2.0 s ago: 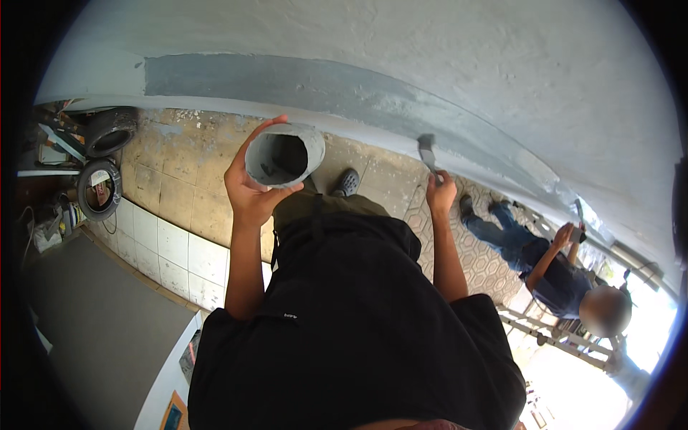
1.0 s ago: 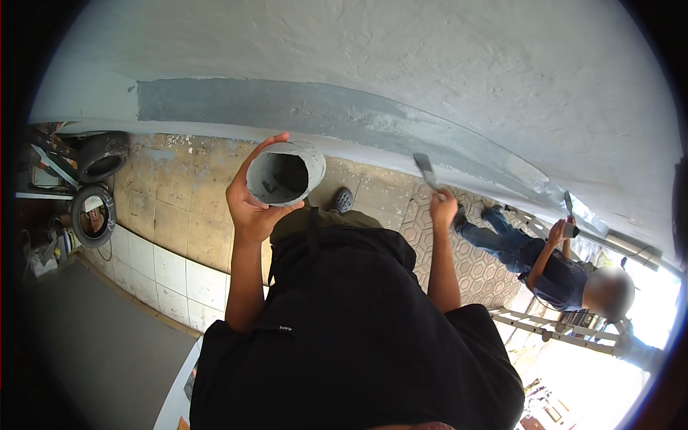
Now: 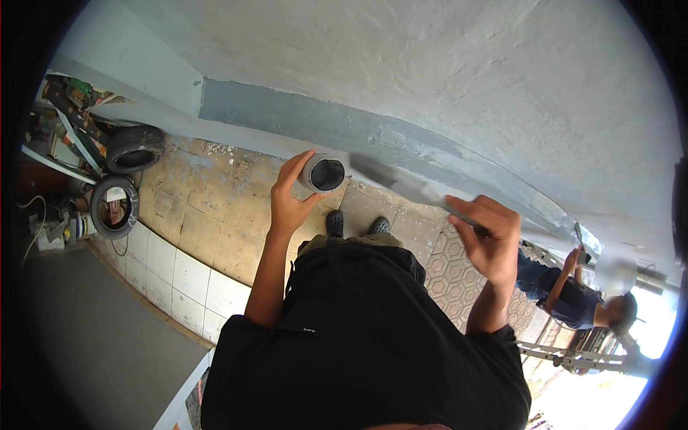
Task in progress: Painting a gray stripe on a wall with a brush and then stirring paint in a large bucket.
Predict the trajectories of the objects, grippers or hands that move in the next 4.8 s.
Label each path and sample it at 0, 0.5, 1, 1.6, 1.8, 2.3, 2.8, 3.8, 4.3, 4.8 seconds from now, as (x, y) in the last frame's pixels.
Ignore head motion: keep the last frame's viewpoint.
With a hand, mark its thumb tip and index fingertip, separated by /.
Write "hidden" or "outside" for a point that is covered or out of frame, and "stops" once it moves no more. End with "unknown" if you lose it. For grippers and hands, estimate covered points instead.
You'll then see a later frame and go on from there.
gray cut-bottle paint cup: (324, 174) (345, 198) (375, 192) (411, 171) (414, 174) (418, 189) (426, 194) (424, 196) (421, 195) (400, 192)
gray-handled paintbrush: (414, 188) (356, 206) (391, 203) (483, 201) (496, 210) (528, 223) (517, 216) (521, 230) (496, 229) (470, 207)
left hand: (326, 191)/(313, 153) (338, 217)/(345, 176) (359, 207)/(372, 167) (410, 190)/(409, 151) (417, 191)/(410, 154) (424, 206)/(410, 171) (433, 211)/(418, 175) (430, 213)/(416, 178) (428, 213)/(411, 177) (408, 212)/(390, 173)
right hand: (456, 220)/(454, 199) (375, 223)/(369, 205) (409, 225)/(401, 207) (495, 225)/(496, 221) (502, 221)/(505, 218) (531, 232)/(532, 230) (521, 225)/(520, 224) (526, 241)/(527, 241) (505, 238)/(503, 240) (475, 223)/(475, 224)

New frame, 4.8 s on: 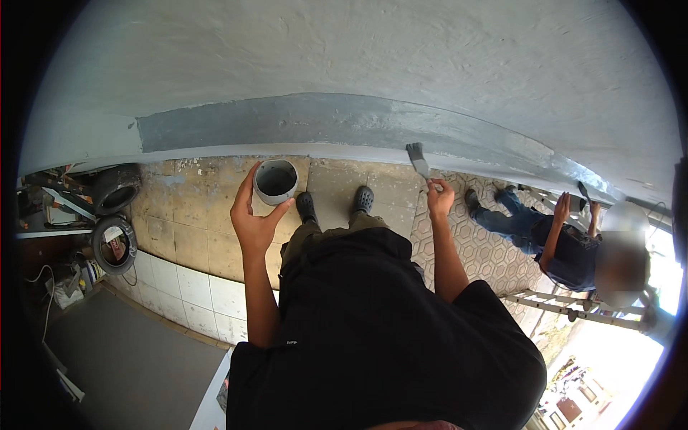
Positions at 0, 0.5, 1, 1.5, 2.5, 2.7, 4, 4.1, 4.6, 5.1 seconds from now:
gray cut-bottle paint cup: (275, 182) (248, 184) (248, 183) (265, 185) (262, 174) (268, 174) (313, 176) (319, 179) (336, 179) (348, 170)
gray-handled paintbrush: (420, 164) (431, 170) (425, 168) (426, 172) (424, 168) (426, 166) (439, 170) (447, 170) (451, 166) (443, 169)
left hand: (291, 200)/(259, 166) (261, 201)/(233, 166) (261, 203)/(233, 166) (279, 206)/(251, 168) (276, 197)/(248, 157) unknown
right hand: (430, 182)/(431, 182) (436, 186)/(438, 188) (430, 184)/(431, 185) (428, 189)/(431, 189) (435, 184)/(436, 186) (435, 184)/(434, 186) (445, 184)/(449, 184) (452, 185)/(455, 184) (455, 185)/(460, 179) (443, 188)/(447, 184)

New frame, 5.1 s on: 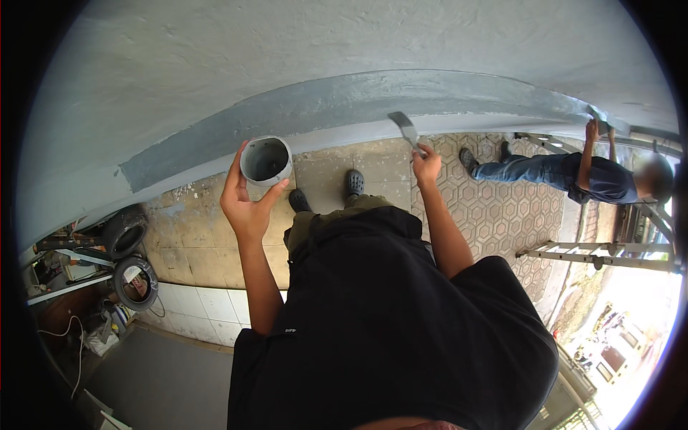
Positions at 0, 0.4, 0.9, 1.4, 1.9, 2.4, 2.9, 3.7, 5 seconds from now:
gray cut-bottle paint cup: (265, 161) (263, 151) (257, 146) (252, 147) (252, 149) (282, 141) (271, 145) (228, 169) (459, 415)
gray-handled paintbrush: (409, 132) (402, 134) (406, 133) (402, 135) (403, 134) (398, 134) (462, 127) (283, 160) (410, 429)
left hand: (285, 180)/(247, 145) (281, 170)/(244, 134) (274, 166)/(239, 129) (269, 167)/(235, 128) (271, 168)/(234, 130) (299, 163)/(264, 121) (287, 166)/(253, 126) (236, 183)/(215, 154) (464, 415)/(466, 411)
right hand: (413, 152)/(418, 146) (410, 154)/(414, 147) (407, 155)/(411, 148) (402, 153)/(408, 147) (407, 152)/(412, 145) (403, 154)/(407, 147) (463, 140)/(468, 134) (329, 202)/(323, 177) (400, 429)/(400, 428)

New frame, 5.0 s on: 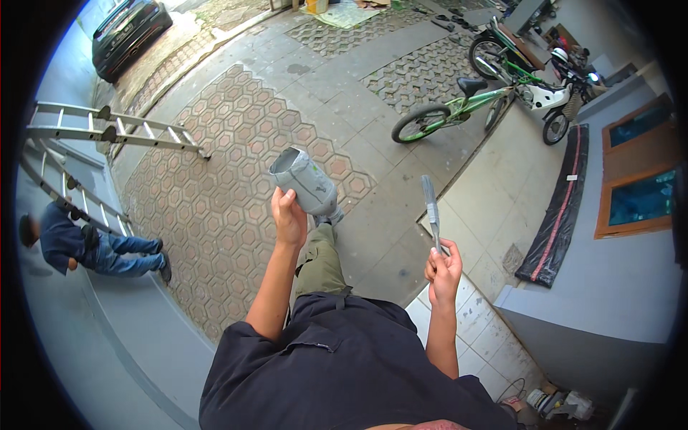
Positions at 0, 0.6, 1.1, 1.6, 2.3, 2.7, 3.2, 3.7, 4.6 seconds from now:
gray cut-bottle paint cup: (305, 184) (299, 37) outside outside outside outside outside outside outside
gray-handled paintbrush: (433, 213) (451, 74) outside (414, 20) outside outside outside outside outside
left hand: (288, 190)/(294, 169) (287, 31)/(294, 34) outside outside outside outside outside outside outside
right hand: (433, 249)/(436, 243) (453, 90)/(450, 93) outside (413, 21)/(414, 23) outside outside outside outside outside

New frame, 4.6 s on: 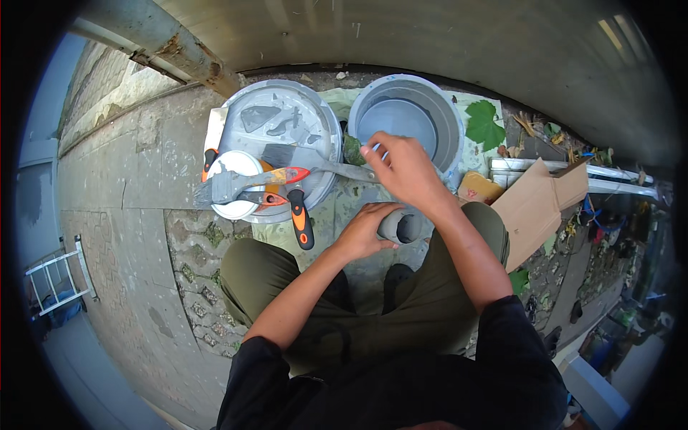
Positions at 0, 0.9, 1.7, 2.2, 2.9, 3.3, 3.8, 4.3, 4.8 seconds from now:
gray cut-bottle paint cup: (400, 226) (405, 232) (410, 234) (398, 231) (395, 225) (394, 227) (395, 225) (393, 228) (416, 243)
gray stirring pipe: hidden (434, 122) (405, 133) (420, 113) (419, 107) (421, 108) (412, 112) (410, 114) (459, 110)
left hand: (395, 248)/(402, 205) (392, 251)/(407, 215) (397, 253)/(413, 219) (388, 250)/(402, 215) (386, 244)/(398, 206) (385, 246)/(397, 209) (388, 246)/(398, 207) (388, 248)/(396, 209) (407, 267)/(417, 224)
right hand: (370, 154)/(378, 146) (451, 121)/(455, 111) (404, 140)/(401, 129) (443, 95)/(424, 105) (447, 80)/(425, 98) (445, 80)/(430, 95) (431, 84)/(422, 101) (432, 84)/(421, 102) (519, 81)/(504, 95)

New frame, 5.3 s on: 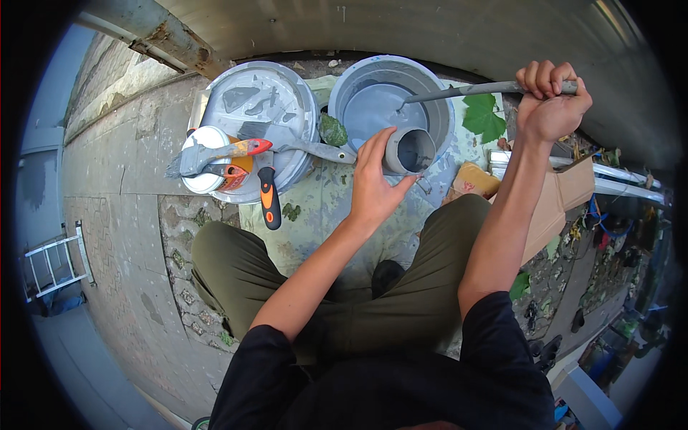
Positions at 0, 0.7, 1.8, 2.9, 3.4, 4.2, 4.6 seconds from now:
gray cut-bottle paint cup: (409, 152) (391, 105) (396, 103) (372, 106) (374, 114) (377, 114) (382, 118)
gray stirring pipe: (478, 89) (508, 98) (514, 98) (460, 95) hidden hidden (431, 105)
left hand: (415, 174)/(395, 129) (389, 127)/(372, 96) (402, 125)/(382, 92) (389, 124)/(367, 102) (394, 135)/(363, 113) (392, 132)/(363, 108) (391, 139)/(368, 106)
right hand: (577, 79)/(557, 88) (614, 115)/(593, 119) (628, 127)/(594, 120) (489, 61)/(464, 79) (444, 67)/(428, 82) (441, 72)/(426, 83) (456, 72)/(439, 84)

